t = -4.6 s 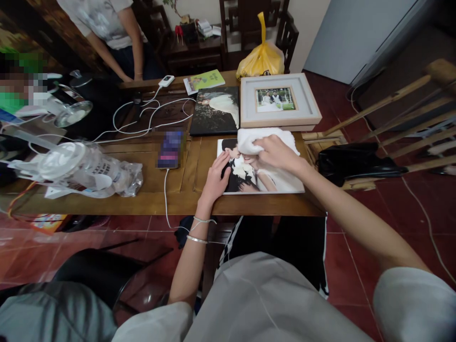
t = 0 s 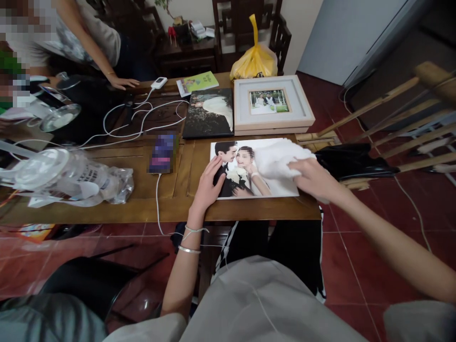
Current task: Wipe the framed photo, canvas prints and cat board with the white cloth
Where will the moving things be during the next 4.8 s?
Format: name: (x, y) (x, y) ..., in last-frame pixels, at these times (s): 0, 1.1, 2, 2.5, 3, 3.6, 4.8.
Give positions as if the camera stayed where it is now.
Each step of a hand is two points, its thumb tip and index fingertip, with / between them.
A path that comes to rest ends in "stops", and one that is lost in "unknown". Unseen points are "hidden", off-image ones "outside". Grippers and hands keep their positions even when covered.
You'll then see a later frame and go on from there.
white cloth: (285, 161) (290, 172) (266, 148) (259, 184) (253, 147) (261, 177) (235, 152)
right hand: (297, 179)/(295, 181) (295, 193)/(287, 195) (264, 160)/(257, 163) (261, 200)/(244, 200) (245, 158)/(236, 161) (266, 189)/(253, 193) (232, 152)/(225, 157)

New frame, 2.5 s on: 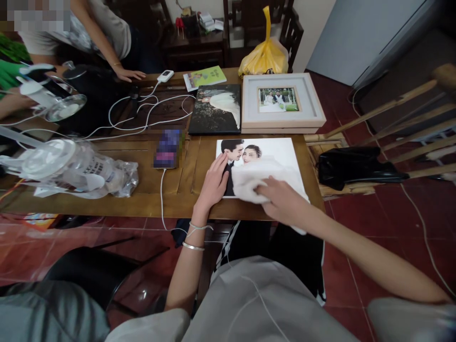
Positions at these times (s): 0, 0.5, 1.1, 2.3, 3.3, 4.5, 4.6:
white cloth: (265, 183) (260, 145) (268, 177) (242, 150) (298, 177) (296, 166) (291, 151)
right hand: (266, 201)/(250, 200) (251, 157)/(243, 159) (273, 189)/(259, 193) (239, 150)/(232, 154) (308, 197)/(303, 202) (301, 175)/(289, 178) (299, 159)/(292, 165)

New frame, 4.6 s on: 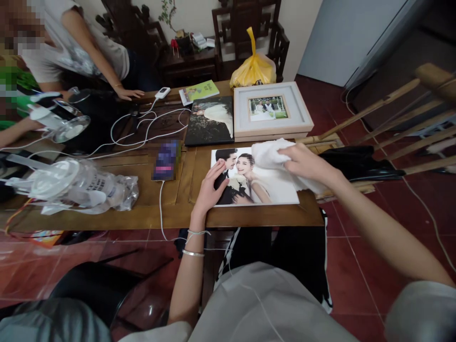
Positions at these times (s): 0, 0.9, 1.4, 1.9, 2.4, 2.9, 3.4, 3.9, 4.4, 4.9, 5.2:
white cloth: (281, 158) (287, 176) (282, 159) (285, 188) (267, 159) (267, 192) (258, 156) (259, 177) (240, 191) (250, 155) (237, 155)
left hand: (229, 178)/(231, 164) (229, 179)/(231, 164) (229, 178)/(231, 163) (225, 175)/(229, 162) (224, 174)/(229, 162) (224, 174)/(229, 162) (224, 174)/(229, 162) (224, 174)/(230, 162) (204, 172)/(210, 152) (226, 176)/(230, 162) (226, 176)/(229, 165)
right hand: (289, 164)/(283, 171) (296, 188)/(288, 193) (290, 165)/(282, 170) (293, 207)/(277, 208) (266, 168)/(257, 170) (269, 210)/(255, 211) (251, 167)/(244, 170) (259, 190)/(248, 191) (235, 212)/(228, 215) (246, 162)/(241, 167) (234, 158)/(228, 161)

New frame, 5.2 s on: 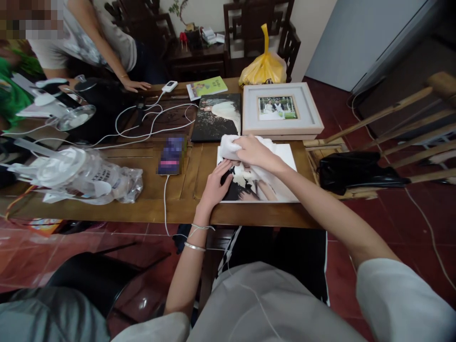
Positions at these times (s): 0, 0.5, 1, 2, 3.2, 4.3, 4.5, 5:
white cloth: (246, 153) (300, 177) (296, 162) (293, 162) (276, 154) (267, 153) (269, 157) (270, 194)
right hand: (242, 155)/(236, 158) (309, 197)/(303, 201) (302, 166)/(305, 167) (302, 169)/(304, 171) (280, 153)/(279, 156) (269, 151)/(266, 154) (271, 165)/(265, 169) (279, 211)/(265, 214)

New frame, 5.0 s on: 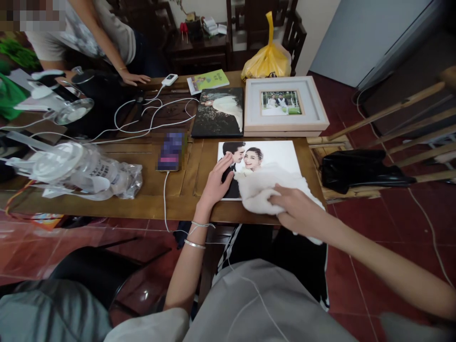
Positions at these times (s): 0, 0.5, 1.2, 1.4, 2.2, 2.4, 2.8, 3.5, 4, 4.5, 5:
white cloth: (272, 192) (263, 147) (266, 181) (262, 152) (283, 183) (279, 156) (256, 197) (322, 140) (269, 172) (244, 147) (298, 173)
left hand: (234, 171)/(238, 157) (234, 171)/(238, 157) (233, 171)/(238, 157) (234, 171)/(238, 157) (231, 170)/(238, 156) (232, 168)/(238, 156) (221, 169)/(229, 150) (233, 172)/(236, 156) stops
right hand: (281, 210)/(266, 212) (262, 149)/(257, 153) (267, 191)/(255, 192) (260, 154)/(253, 159) (292, 194)/(276, 196) (266, 172)/(257, 169) (248, 225)/(238, 227) (313, 171)/(306, 176) (265, 196)/(251, 191) (241, 153)/(232, 155) (302, 196)/(290, 195)

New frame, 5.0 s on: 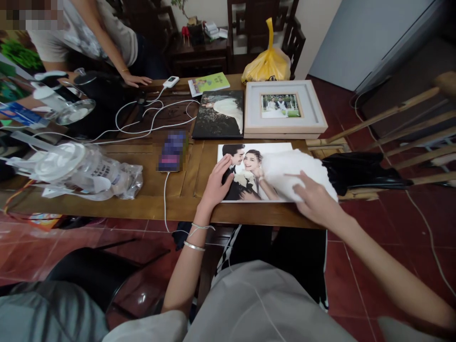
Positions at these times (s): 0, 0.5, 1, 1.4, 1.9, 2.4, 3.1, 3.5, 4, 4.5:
white cloth: (298, 175) (285, 158) (292, 190) (283, 166) (288, 170) (276, 180) (277, 198) (269, 163) (262, 167) (274, 177)
right hand: (301, 197)/(289, 196) (287, 173)/(275, 174) (298, 215)/(286, 220) (287, 184)/(275, 182) (293, 190)/(282, 189) (280, 200)/(265, 196) (280, 225)/(268, 225) (267, 181)/(256, 177) (261, 184)/(250, 180) (278, 197)/(265, 194)

